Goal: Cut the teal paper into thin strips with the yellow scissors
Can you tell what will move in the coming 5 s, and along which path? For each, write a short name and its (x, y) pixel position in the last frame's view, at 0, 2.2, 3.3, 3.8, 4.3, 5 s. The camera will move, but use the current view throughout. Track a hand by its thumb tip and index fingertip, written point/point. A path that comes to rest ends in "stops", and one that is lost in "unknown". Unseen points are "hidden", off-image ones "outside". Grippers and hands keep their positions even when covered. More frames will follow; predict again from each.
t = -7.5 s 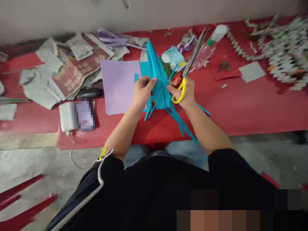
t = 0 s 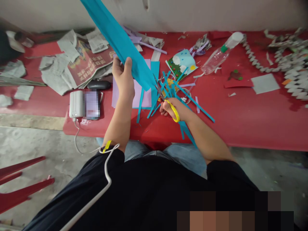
folded teal paper sheet: (120, 42) (137, 50) (143, 52) (148, 51) (151, 52) (155, 55)
yellow-handled scissors: hidden (164, 97) (165, 95) (166, 94) (168, 93) (169, 92)
left hand: (125, 59)/(126, 62) (140, 61)/(144, 69) (151, 65)/(148, 75) (155, 68)/(153, 78) (159, 70)/(156, 80) (161, 72)/(157, 82)

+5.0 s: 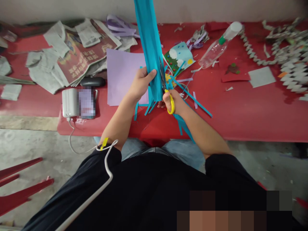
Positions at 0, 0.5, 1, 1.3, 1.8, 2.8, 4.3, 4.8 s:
folded teal paper sheet: (151, 47) (156, 50) (152, 54) (151, 55) (153, 57) (151, 61) (154, 65) (157, 68)
left hand: (157, 67)/(153, 77) (164, 72)/(158, 81) unknown
right hand: (163, 92)/(164, 102) (164, 92)/(170, 99) (161, 92)/(167, 101) (159, 95)/(168, 101) (162, 93)/(170, 100) unknown

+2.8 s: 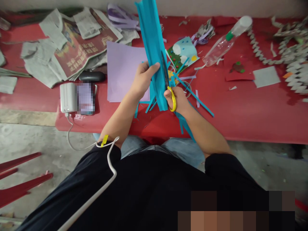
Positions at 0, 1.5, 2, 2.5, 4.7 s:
folded teal paper sheet: (154, 55) (157, 60) (160, 63) (165, 66) (163, 76)
left hand: (159, 58)/(157, 71) (161, 62)/(159, 72) (164, 65)/(161, 74) (171, 71)/(162, 82) (167, 66)/(157, 80)

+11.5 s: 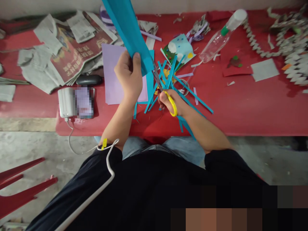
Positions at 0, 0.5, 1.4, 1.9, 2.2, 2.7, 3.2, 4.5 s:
folded teal paper sheet: (129, 31) (138, 33) (137, 34) (130, 32) (135, 33) (138, 35) (138, 35) (140, 40)
left hand: (136, 49)/(135, 67) (144, 53)/(141, 69) (143, 53)/(137, 72) (144, 52)/(137, 72) (146, 52)/(138, 72) (151, 55)/(141, 73) (149, 56)/(141, 72) (147, 54)/(142, 70)

